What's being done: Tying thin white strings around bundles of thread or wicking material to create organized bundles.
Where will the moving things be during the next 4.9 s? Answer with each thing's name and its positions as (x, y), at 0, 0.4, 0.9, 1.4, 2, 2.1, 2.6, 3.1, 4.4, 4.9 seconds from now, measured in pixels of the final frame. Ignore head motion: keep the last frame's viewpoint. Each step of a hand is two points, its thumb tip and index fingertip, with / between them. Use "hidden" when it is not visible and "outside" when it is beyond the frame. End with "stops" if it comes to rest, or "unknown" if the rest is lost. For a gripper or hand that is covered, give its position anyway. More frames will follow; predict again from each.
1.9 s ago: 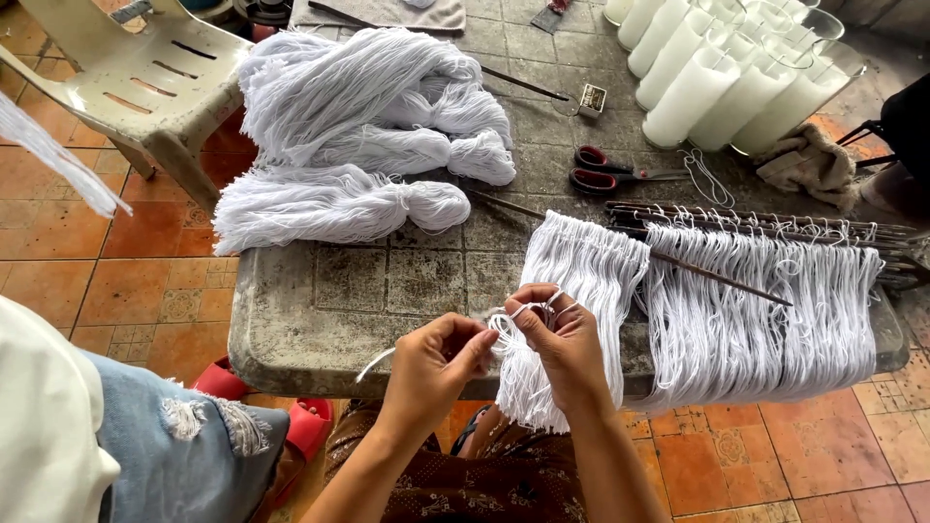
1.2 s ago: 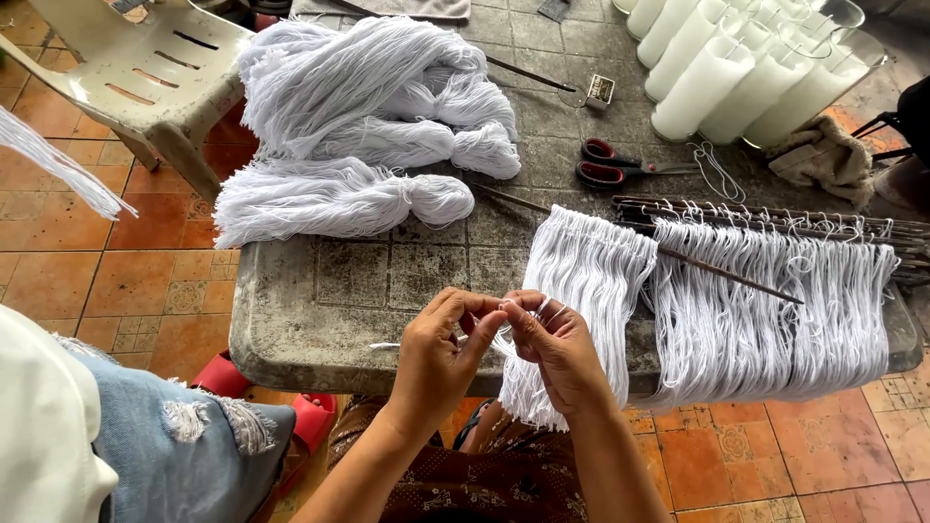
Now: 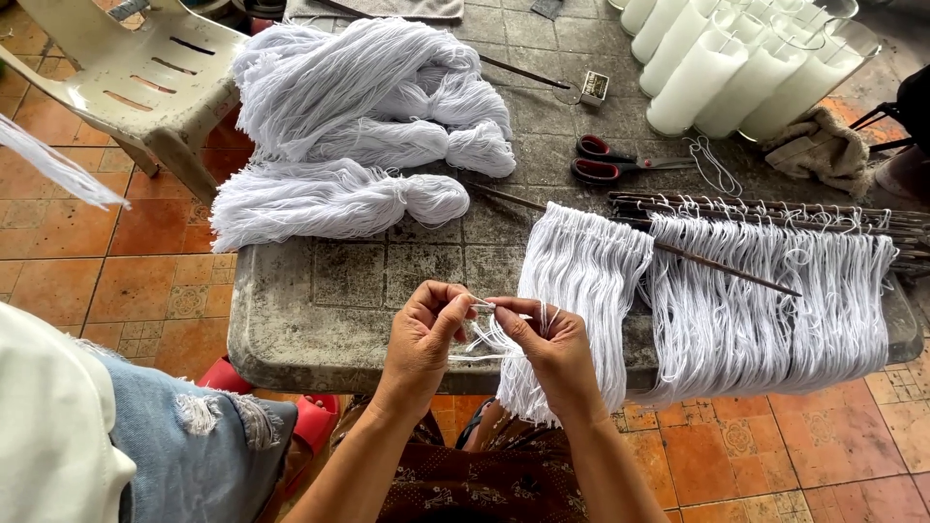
small bunch of thin white strings: (488, 320) (489, 321) (486, 328) (490, 322) (501, 322) (502, 320) (516, 304) (456, 256) stops
left hand: (465, 299)/(466, 305) (452, 289)/(463, 293) (478, 309)/(476, 293) (480, 321)/(471, 309) (493, 312)/(496, 289) (505, 325)/(500, 302) (500, 329)/(506, 308) (407, 192)/(417, 177) (415, 197)/(421, 187) (424, 217)/(432, 214)
right hand: (492, 308)/(486, 294) (488, 306)/(486, 298) (478, 315)/(475, 305) (490, 311)/(496, 314) (534, 286)/(501, 291) (540, 286)/(495, 281) (564, 260)/(519, 241) (452, 229)/(466, 217) (447, 230)/(460, 218) (456, 219)/(469, 211)

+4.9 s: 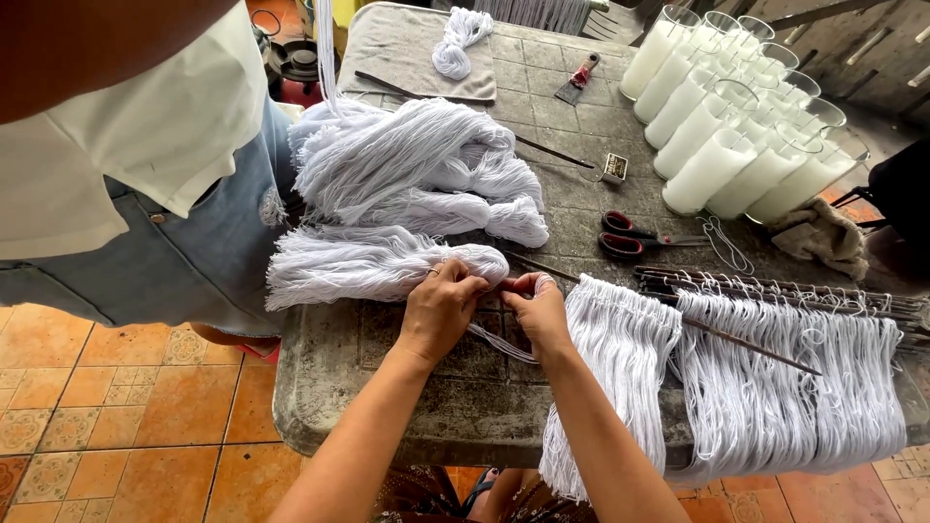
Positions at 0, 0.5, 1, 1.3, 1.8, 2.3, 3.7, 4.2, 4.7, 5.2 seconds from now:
small bunch of thin white strings: (498, 334) (498, 333) (492, 329) (491, 328) (492, 327) (493, 328) (540, 365) (466, 359) (505, 376) (515, 382)
left hand: (474, 293)/(482, 290) (472, 272)/(469, 273) (472, 275)/(470, 274) (478, 286)/(482, 279) (472, 275)/(472, 275) (468, 277)/(469, 276) (402, 363)/(407, 354) (407, 371)/(406, 366) (460, 385)/(455, 367) (484, 395)/(480, 392)
right hand: (498, 293)/(510, 285) (495, 291)/(501, 285) (490, 280)/(491, 282) (487, 277)/(488, 281) (487, 279)/(489, 285) (485, 281)/(488, 287) (630, 349)/(638, 357) (427, 366)/(434, 353) (459, 383)/(469, 384) (481, 393)/(474, 378)

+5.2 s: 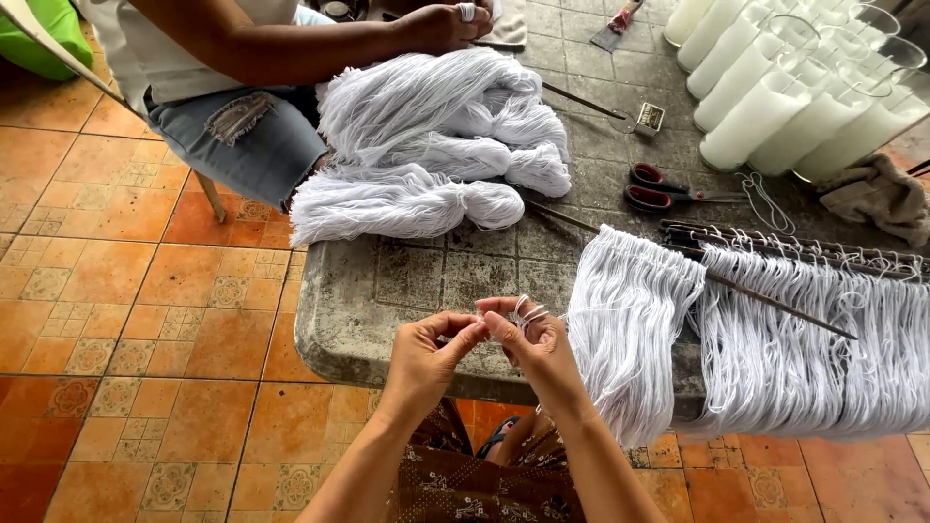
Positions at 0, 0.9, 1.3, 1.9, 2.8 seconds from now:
small bunch of thin white strings: (523, 314) (532, 322) (535, 315) (531, 316) (612, 266)
left hand: (491, 323)/(489, 322) (486, 318)/(487, 320) (495, 329)/(491, 326) (497, 326)/(491, 303) (412, 281)/(411, 287)
right hand: (489, 321)/(483, 309) (491, 324)/(493, 323) (502, 318)/(496, 326) (498, 325)/(491, 331) (632, 259)/(644, 261)

